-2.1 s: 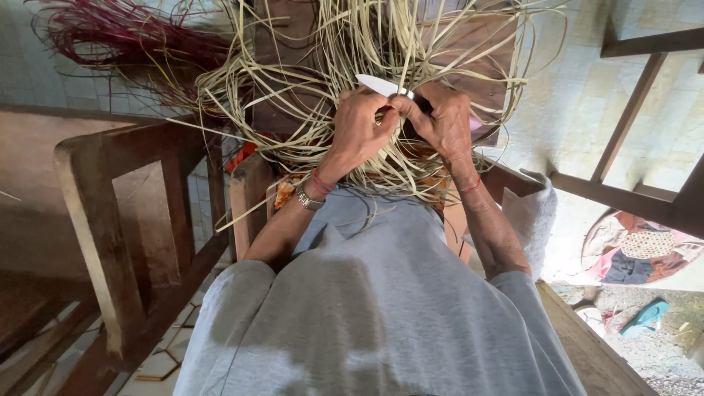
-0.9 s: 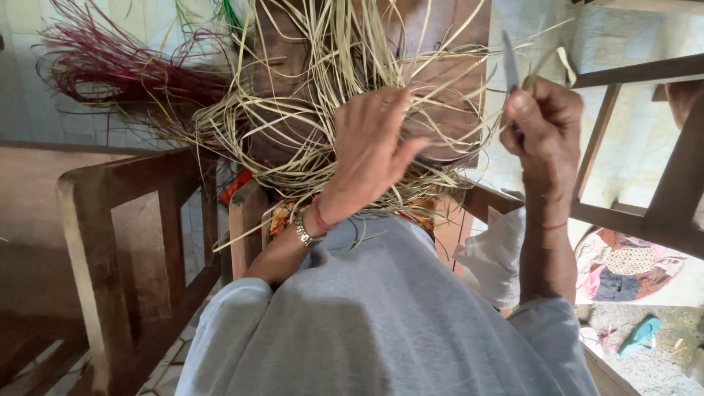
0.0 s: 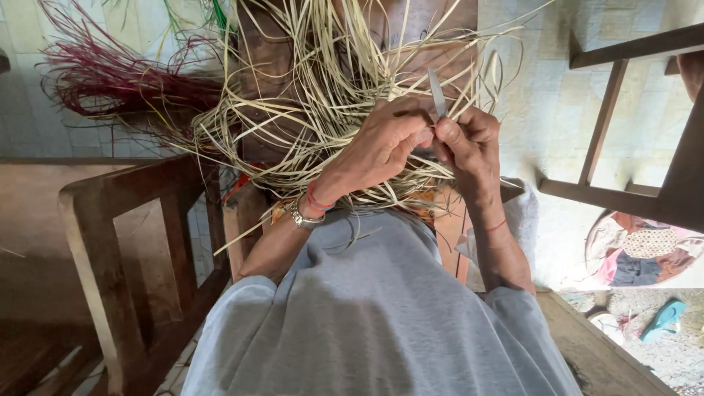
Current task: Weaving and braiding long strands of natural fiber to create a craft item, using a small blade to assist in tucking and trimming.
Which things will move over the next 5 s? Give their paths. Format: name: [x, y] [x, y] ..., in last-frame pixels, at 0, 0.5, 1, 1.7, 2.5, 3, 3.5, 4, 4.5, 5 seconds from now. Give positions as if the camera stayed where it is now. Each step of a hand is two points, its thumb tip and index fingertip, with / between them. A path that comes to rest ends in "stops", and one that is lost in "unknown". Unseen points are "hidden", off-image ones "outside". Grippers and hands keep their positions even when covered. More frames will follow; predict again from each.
small knife with purple handle: [442, 116] [538, 120] [484, 127] [533, 126] [472, 130] [473, 134] [479, 145] [433, 140] [421, 128] [399, 119]
partly woven piece of pale fiber strands: [357, 134] [363, 142] [358, 143] [364, 142] [355, 145] [358, 149] stops
left hand: [430, 129]/[428, 150] [375, 107]/[382, 124] [478, 132]/[452, 126] [329, 62]/[340, 72] [418, 94]/[423, 92] [402, 85]/[393, 91] [282, 49]/[263, 33] [374, 118]/[364, 131] [376, 123]/[372, 124] [373, 126]/[371, 131]
right hand: [439, 120]/[439, 141] [548, 109]/[528, 130] [479, 118]/[475, 140] [549, 122]/[531, 138] [468, 112]/[467, 138] [475, 122]/[471, 147] [473, 173]/[479, 169] [411, 138]/[433, 144] [398, 130]/[418, 132] [372, 120]/[395, 119]

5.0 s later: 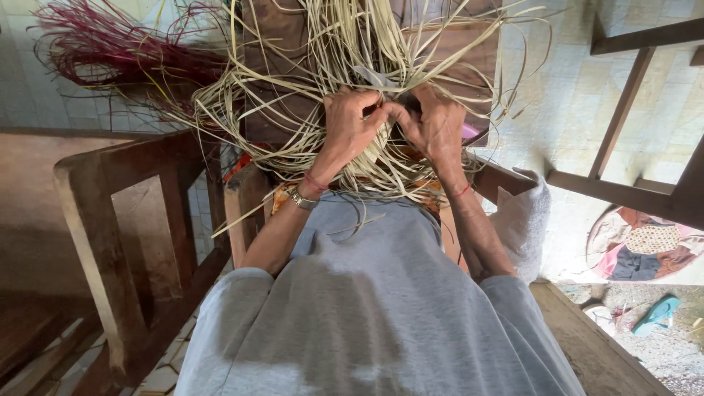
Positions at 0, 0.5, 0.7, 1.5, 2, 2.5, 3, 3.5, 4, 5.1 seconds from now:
small knife with purple handle: [414, 102] [412, 110] [420, 111] [444, 108] [452, 113] [453, 107] [490, 105] [504, 104] [494, 142] [528, 187]
partly woven piece of pale fiber strands: [372, 132] [376, 137] [377, 135] [377, 133] [379, 138] [385, 136] [380, 139] [390, 141] [383, 141] [373, 121]
left hand: [385, 108]/[382, 114] [388, 114]/[379, 120] [389, 118]/[379, 122] [379, 67]/[378, 64] [395, 62]/[407, 65] [425, 112]/[430, 114] [411, 104]/[411, 113] [490, 127]/[484, 120] [445, 101]/[431, 111] [305, 7]/outside
right hand: [385, 103]/[409, 103] [394, 103]/[410, 120] [398, 110]/[412, 129] [422, 109]/[442, 122] [438, 108]/[452, 137] [436, 106]/[443, 130] [483, 105]/[482, 131] [497, 102]/[491, 129] [497, 103]/[486, 133] [527, 170]/[520, 192]

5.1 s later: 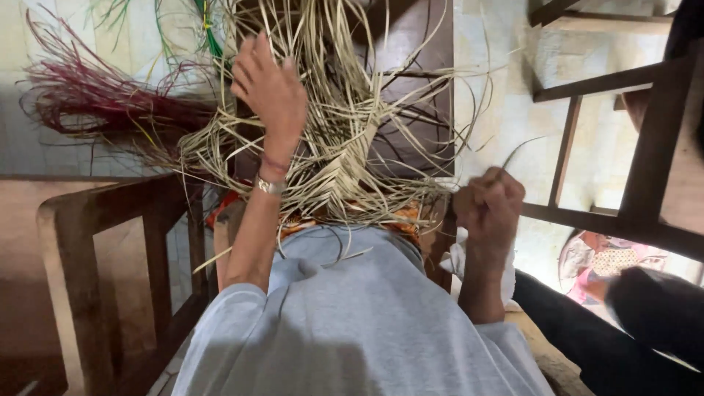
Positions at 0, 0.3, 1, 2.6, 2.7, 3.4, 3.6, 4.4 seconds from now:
small knife with purple handle: [484, 196] [425, 154] [441, 220] [388, 88] stops
partly woven piece of pale fiber strands: [352, 156] [336, 164] [352, 159] [350, 156] [351, 158] [351, 162] [351, 162] [352, 168]
left hand: [292, 63]/[279, 41] [408, 161]/[422, 146] [248, 59]/[247, 60] [322, 120]/[318, 107] [325, 121]/[319, 108] [331, 126]/[327, 110] [348, 133]/[333, 136] [367, 151]/[355, 138]
right hand: [484, 186]/[481, 205] [421, 157]/[422, 178] [421, 215]/[432, 221] unknown

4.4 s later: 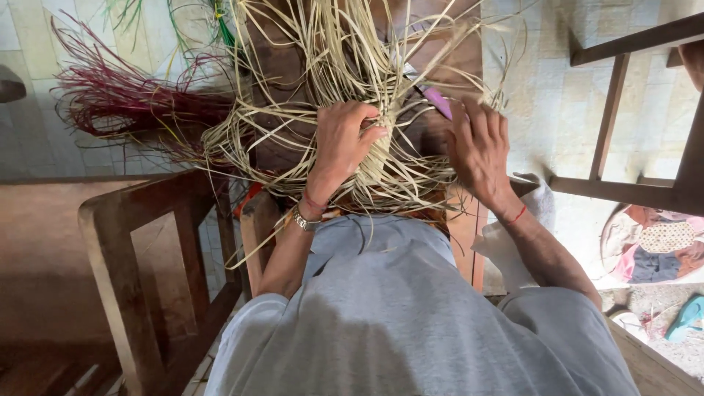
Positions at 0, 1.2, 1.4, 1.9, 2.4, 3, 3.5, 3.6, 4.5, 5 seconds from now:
left hand: [389, 130]/[376, 116] [367, 109]/[362, 109] [276, 74]/[285, 90] [379, 117]/[365, 125] [368, 128]/[368, 132] [363, 131]/[368, 137] [366, 135]/[374, 137] [366, 134]/[373, 136] [374, 134]/[375, 141] [377, 134]/[381, 139]
right hand: [450, 130]/[453, 118] [412, 97]/[407, 96] [392, 134]/[404, 133] [390, 156]/[391, 146] [391, 185]/[378, 171] [384, 137]/[382, 131] [380, 135]/[382, 135] [380, 145]/[382, 144] [388, 152]/[396, 156] [391, 128]/[386, 136]

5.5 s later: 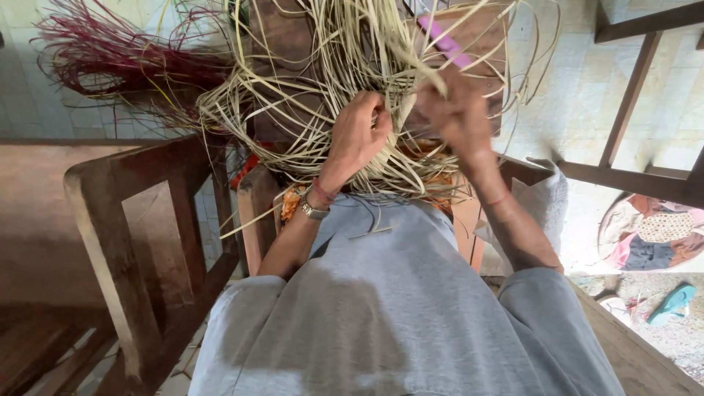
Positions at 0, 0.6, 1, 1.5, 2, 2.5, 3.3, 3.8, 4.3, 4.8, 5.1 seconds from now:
partly woven piece of pale fiber strands: [388, 132] [392, 134] [395, 135] [396, 137] [395, 137] [400, 138] [403, 135] [402, 134] [406, 135] stops
left hand: [383, 115]/[383, 116] [390, 113]/[394, 114] [393, 116]/[394, 118] [398, 120]/[398, 115] [397, 114]/[400, 116] [399, 114]/[402, 116] stops
right hand: [429, 93]/[419, 98] [400, 141]/[407, 142] [406, 129]/[401, 132] [435, 100]/[444, 106] [416, 119]/[411, 122] [416, 129]/[411, 139] [433, 112]/[435, 105] [422, 113]/[421, 110] [419, 120]/[424, 111] [435, 107]/[430, 98] [432, 123]/[441, 97]

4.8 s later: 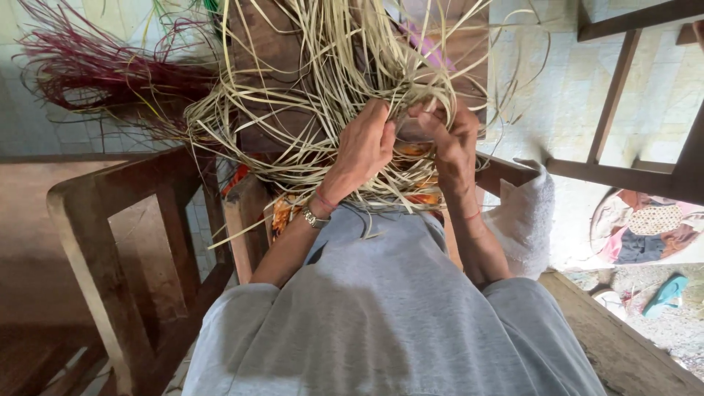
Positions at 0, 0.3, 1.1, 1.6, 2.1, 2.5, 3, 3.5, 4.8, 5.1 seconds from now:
small knife with purple handle: [414, 35] [414, 35] [414, 35] [414, 35] [414, 35] [414, 35] [414, 35] [411, 32] [439, 199] [437, 197]
partly woven piece of pale fiber strands: [394, 137] [396, 142] [371, 128] [361, 140] [371, 135] [366, 130] [377, 130] stops
left hand: [388, 122]/[390, 121] [390, 122]/[390, 123] [382, 85]/[375, 102] outside/[367, 7] outside outside [390, 104]/[365, 111] [388, 103]/[382, 117] [391, 104]/[381, 119] [395, 108]/[382, 119]
right hand: [420, 113]/[414, 104] [417, 129]/[425, 103] [393, 156]/[383, 134] [404, 173]/[379, 150] [434, 178]/[448, 156] [475, 166]/[481, 154] [430, 91]/[420, 76] [435, 88]/[439, 53] [488, 223]/[469, 208] [428, 222]/[414, 206]

